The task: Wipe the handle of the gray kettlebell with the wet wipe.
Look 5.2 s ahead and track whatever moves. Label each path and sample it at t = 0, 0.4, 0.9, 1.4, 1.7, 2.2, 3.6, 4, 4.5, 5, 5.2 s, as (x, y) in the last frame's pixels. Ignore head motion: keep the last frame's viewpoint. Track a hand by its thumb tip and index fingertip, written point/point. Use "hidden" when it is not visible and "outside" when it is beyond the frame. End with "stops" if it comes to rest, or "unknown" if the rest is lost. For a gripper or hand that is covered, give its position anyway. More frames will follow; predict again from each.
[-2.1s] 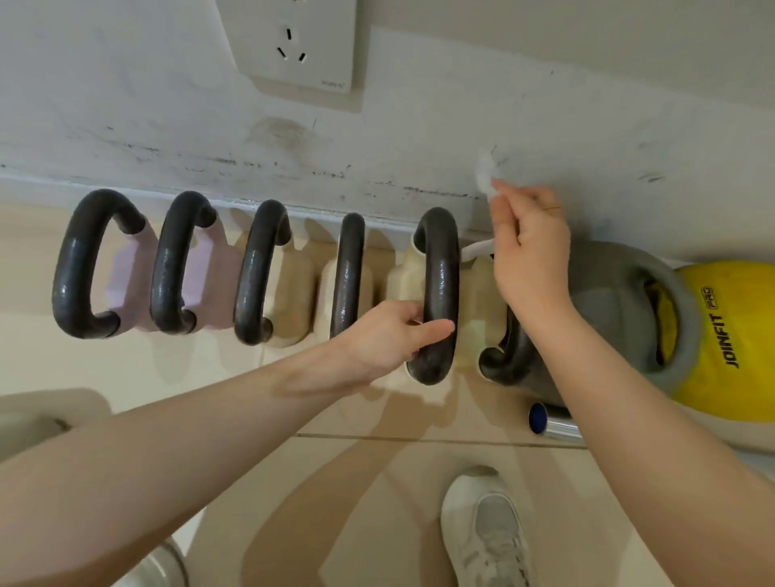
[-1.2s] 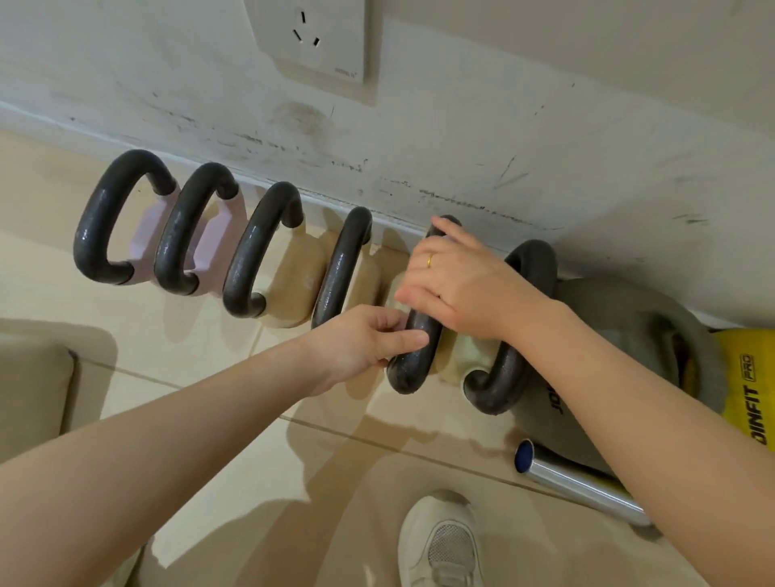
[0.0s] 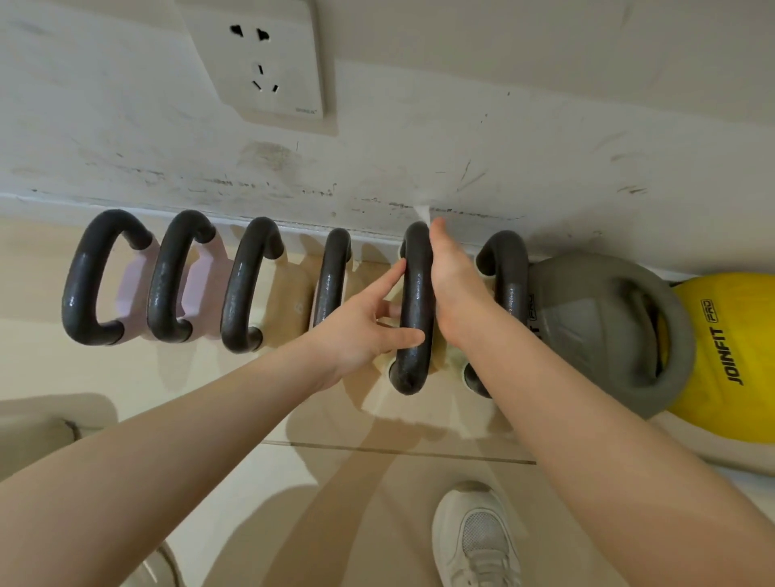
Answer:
white wet wipe: (424, 214) (439, 260) (427, 262) (414, 310) (439, 329) (383, 350) (438, 372) (403, 353) (458, 358) (527, 365) (584, 350)
left hand: (425, 336)/(410, 252) (425, 336)/(412, 256) (423, 338)/(411, 255) (309, 302)/(337, 282) (315, 323)/(346, 318) (338, 321)/(363, 314) (414, 341)/(407, 342) (355, 315)/(370, 334) (347, 320)/(360, 339) (422, 311)/(425, 287) (506, 313)/(491, 275)
right hand: (435, 218)/(418, 237) (435, 239)/(420, 247) (419, 279)/(425, 251) (394, 360)/(414, 353) (413, 368)/(410, 366) (397, 337)/(396, 334) (444, 364)/(426, 366) (402, 368)/(386, 356) unknown

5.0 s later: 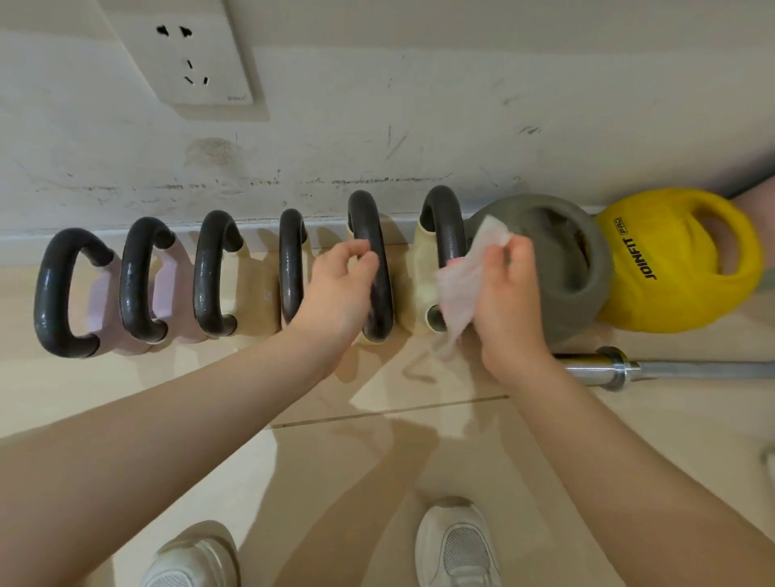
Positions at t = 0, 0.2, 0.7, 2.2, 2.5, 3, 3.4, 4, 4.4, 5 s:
white wet wipe: (466, 278) (517, 266) (500, 184) (422, 224) (425, 247) (423, 224) (424, 221) (437, 205) (447, 233) (448, 239)
left hand: (369, 249)/(371, 234) (441, 241)/(426, 217) (468, 229)/(459, 239) (460, 248)/(429, 234) (448, 275)/(439, 261) (462, 271)/(455, 257) (463, 269)/(457, 256) (464, 272)/(457, 253) (460, 273)/(463, 261) (464, 268)/(452, 235)
right hand: (499, 236)/(485, 243) (531, 229)/(520, 235) (509, 176)/(504, 177) (404, 175)/(425, 223) (387, 217)/(433, 238) (466, 179)/(429, 217) (479, 178)/(427, 218) (477, 186)/(439, 191) (479, 216)/(459, 236) (476, 228)/(469, 229)

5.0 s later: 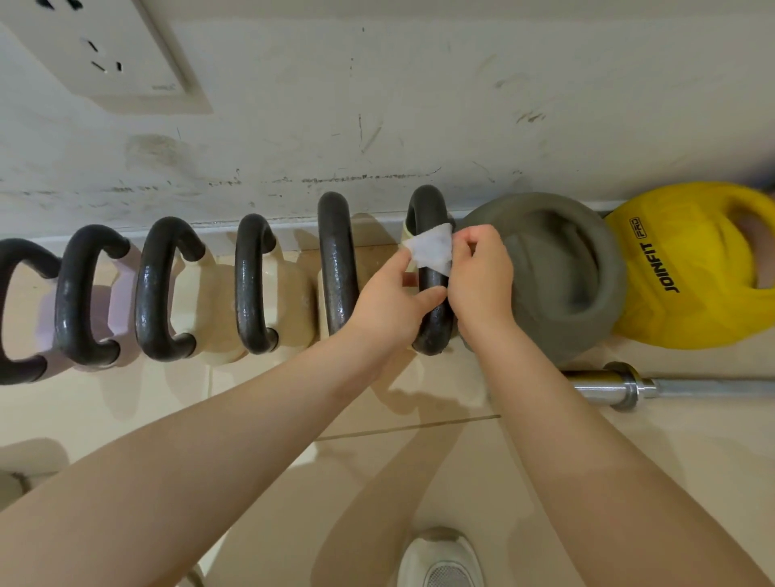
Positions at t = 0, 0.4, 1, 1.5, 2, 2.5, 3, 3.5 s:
white wet wipe: (432, 248) (453, 213) (438, 303) (432, 338) (422, 271) (414, 254) (433, 289) (442, 328)
left hand: (447, 286)/(435, 245) (434, 290)/(420, 244) (427, 299)/(418, 252) (431, 298)/(428, 295) (395, 242)/(399, 238) (346, 226)/(378, 242) (417, 267)/(434, 275) (429, 302)/(449, 298)
right hand: (465, 236)/(456, 237) (447, 222)/(420, 239) (451, 301)/(426, 313) (430, 346)/(446, 303) (422, 253)/(413, 230) (403, 307)/(431, 316) (427, 336)/(403, 310) (427, 327)/(421, 311)

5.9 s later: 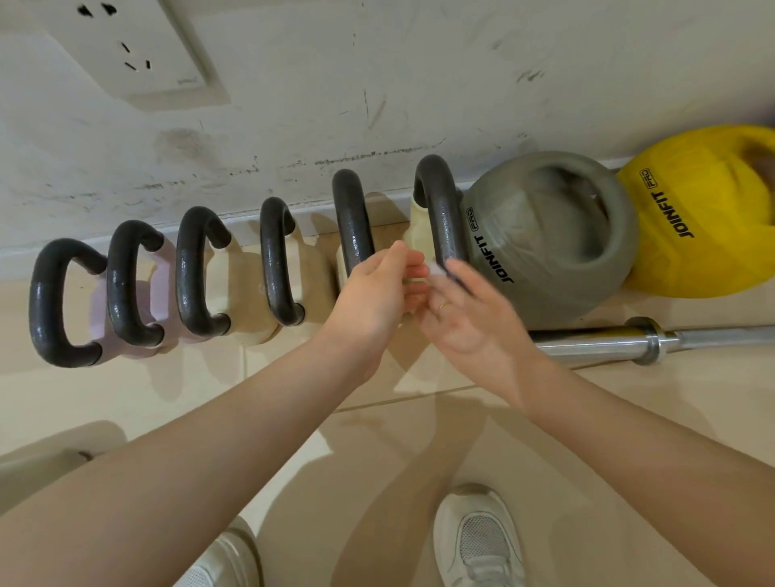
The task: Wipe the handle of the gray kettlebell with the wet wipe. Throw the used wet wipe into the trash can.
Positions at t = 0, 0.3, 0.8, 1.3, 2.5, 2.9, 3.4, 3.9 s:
white wet wipe: (435, 272) (461, 284) (463, 277) (427, 147) (470, 273) (666, 265) outside hidden
left hand: (401, 246)/(431, 258) (450, 275)/(448, 253) (456, 281)/(456, 254) (403, 195)/(420, 205) (443, 243)/(419, 245) (684, 241)/(645, 202) outside unknown
right hand: (438, 314)/(436, 303) (475, 268)/(460, 254) (455, 278)/(465, 249) (403, 210)/(410, 215) (469, 279)/(448, 275) (666, 257)/(692, 245) outside unknown

